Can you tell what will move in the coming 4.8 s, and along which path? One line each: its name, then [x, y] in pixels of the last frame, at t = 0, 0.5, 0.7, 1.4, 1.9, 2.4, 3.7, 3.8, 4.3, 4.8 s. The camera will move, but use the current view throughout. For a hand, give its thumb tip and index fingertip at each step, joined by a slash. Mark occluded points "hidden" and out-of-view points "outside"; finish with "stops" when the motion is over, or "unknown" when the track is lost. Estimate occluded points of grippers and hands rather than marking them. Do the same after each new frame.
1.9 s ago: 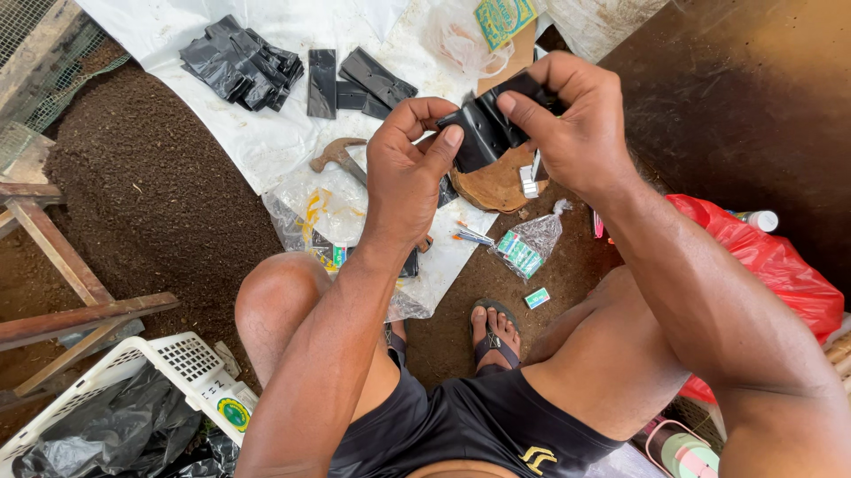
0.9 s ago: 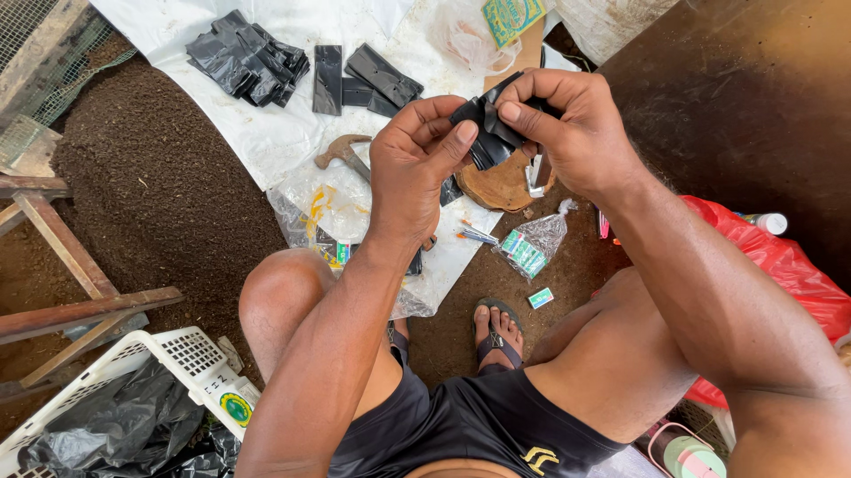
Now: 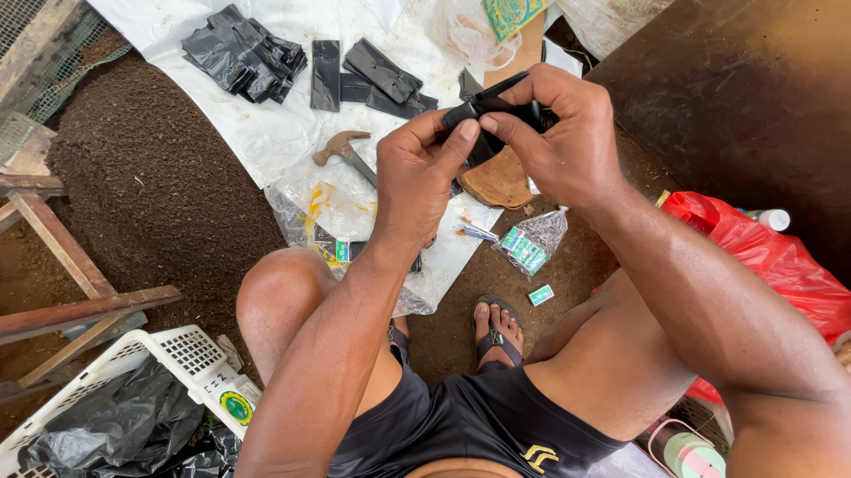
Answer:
left hand: [471, 127]/[479, 115] [466, 124]/[478, 124] [463, 121]/[479, 123] [469, 129]/[473, 125] [465, 127]/[472, 121] [473, 130]/[477, 133] [467, 128]/[469, 119] stops
right hand: [489, 119]/[506, 115] [498, 109]/[514, 108] [499, 104]/[514, 104] [488, 133]/[499, 118] [471, 175]/[496, 118] [492, 125]/[510, 123] [472, 171]/[498, 123] [475, 142]/[499, 122] [497, 121]/[507, 105] [511, 100]/[527, 83]

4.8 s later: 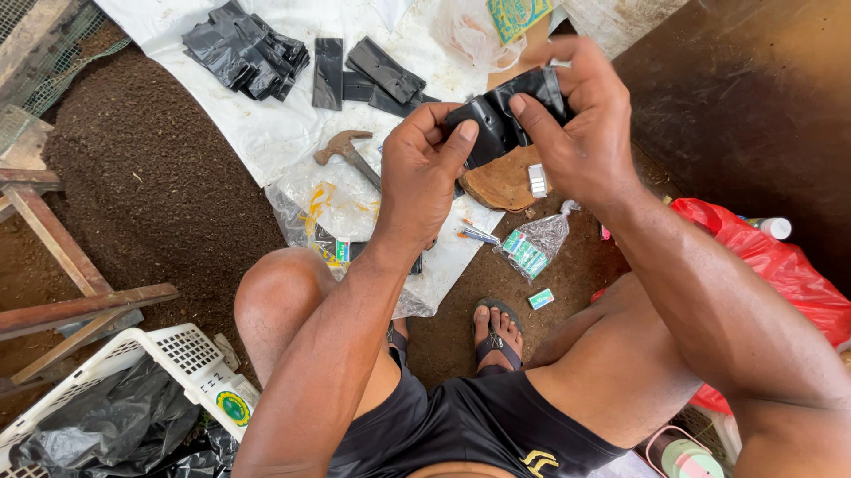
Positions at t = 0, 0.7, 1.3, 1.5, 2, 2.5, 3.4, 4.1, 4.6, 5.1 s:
left hand: [471, 125]/[477, 119] [474, 131]/[476, 119] [482, 132]/[478, 136] [478, 132]/[473, 136] [474, 132]/[453, 109] [477, 135]/[475, 113] [473, 136]/[472, 119] stops
right hand: [518, 102]/[535, 84] [496, 124]/[499, 120] [501, 124]/[524, 132] [499, 119]/[524, 126] [494, 143]/[503, 119] [494, 138]/[503, 124] [514, 109]/[508, 97] [479, 185]/[497, 109] [507, 109]/[523, 111] [486, 152]/[504, 128]

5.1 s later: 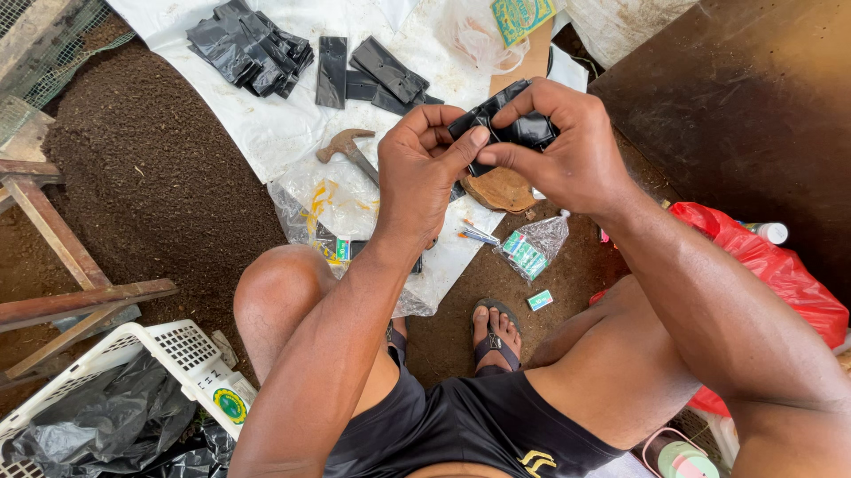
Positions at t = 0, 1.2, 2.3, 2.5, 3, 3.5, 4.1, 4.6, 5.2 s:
left hand: [479, 131]/[472, 119] [472, 128]/[478, 124] [480, 127]/[487, 131] [473, 125]/[484, 123] [484, 132]/[489, 124] [481, 129]/[491, 128] [484, 129]/[486, 127] [485, 131]/[489, 123] [476, 128]/[482, 126]
right hand: [488, 151]/[506, 127] [523, 105]/[514, 95] [506, 115]/[522, 120] [535, 102]/[540, 86] [509, 124]/[515, 122] [496, 132]/[523, 123] [505, 142]/[515, 124] [504, 129]/[508, 115] [520, 101]/[532, 94]

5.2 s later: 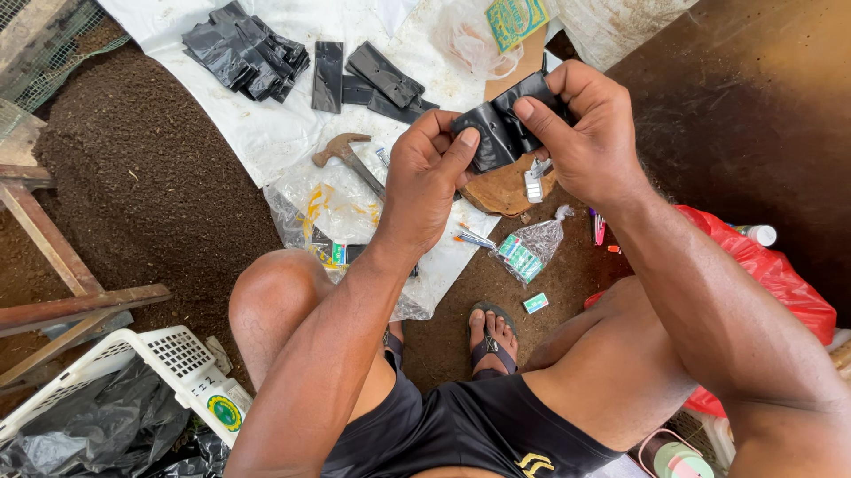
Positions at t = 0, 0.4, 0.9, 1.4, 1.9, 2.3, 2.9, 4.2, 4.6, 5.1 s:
right hand: [517, 106]/[528, 99] [497, 144]/[510, 132] [490, 186]/[500, 116] [509, 120]/[524, 126] [500, 136]/[523, 134] [524, 116]/[515, 110] [502, 154]/[509, 123] [515, 118]/[511, 123] [503, 126]/[523, 130] [534, 104]/[524, 98]

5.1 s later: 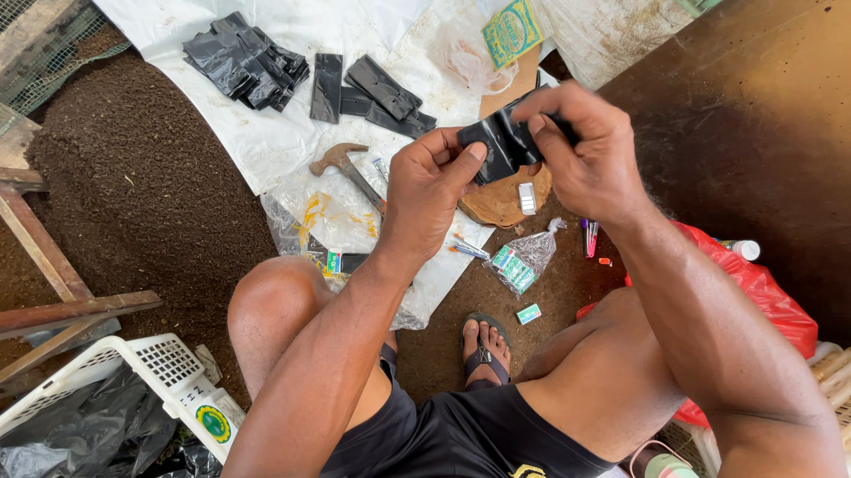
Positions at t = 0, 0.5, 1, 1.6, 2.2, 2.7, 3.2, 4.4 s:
right hand: [531, 124]/[522, 118] [513, 142]/[518, 144] [493, 159]/[514, 141] [503, 141]/[527, 147] [529, 120]/[545, 103] [501, 153]/[512, 144] [483, 165]/[506, 141] [500, 142]/[520, 142]

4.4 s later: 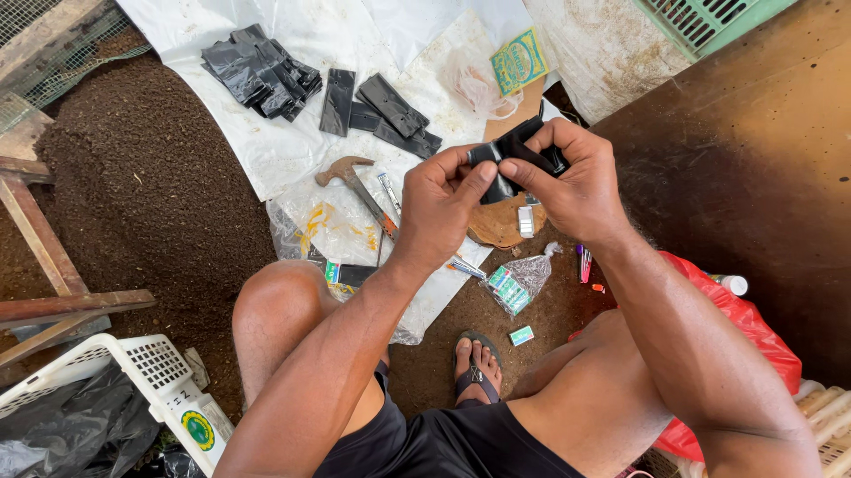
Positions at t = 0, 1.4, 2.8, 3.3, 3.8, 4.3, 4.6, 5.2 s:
right hand: [508, 163]/[527, 164] [502, 172]/[519, 161] [517, 146]/[528, 153] [529, 152]/[518, 150] [518, 157]/[518, 157] [511, 159]/[525, 163] [535, 142]/[548, 131] [507, 178]/[517, 166]

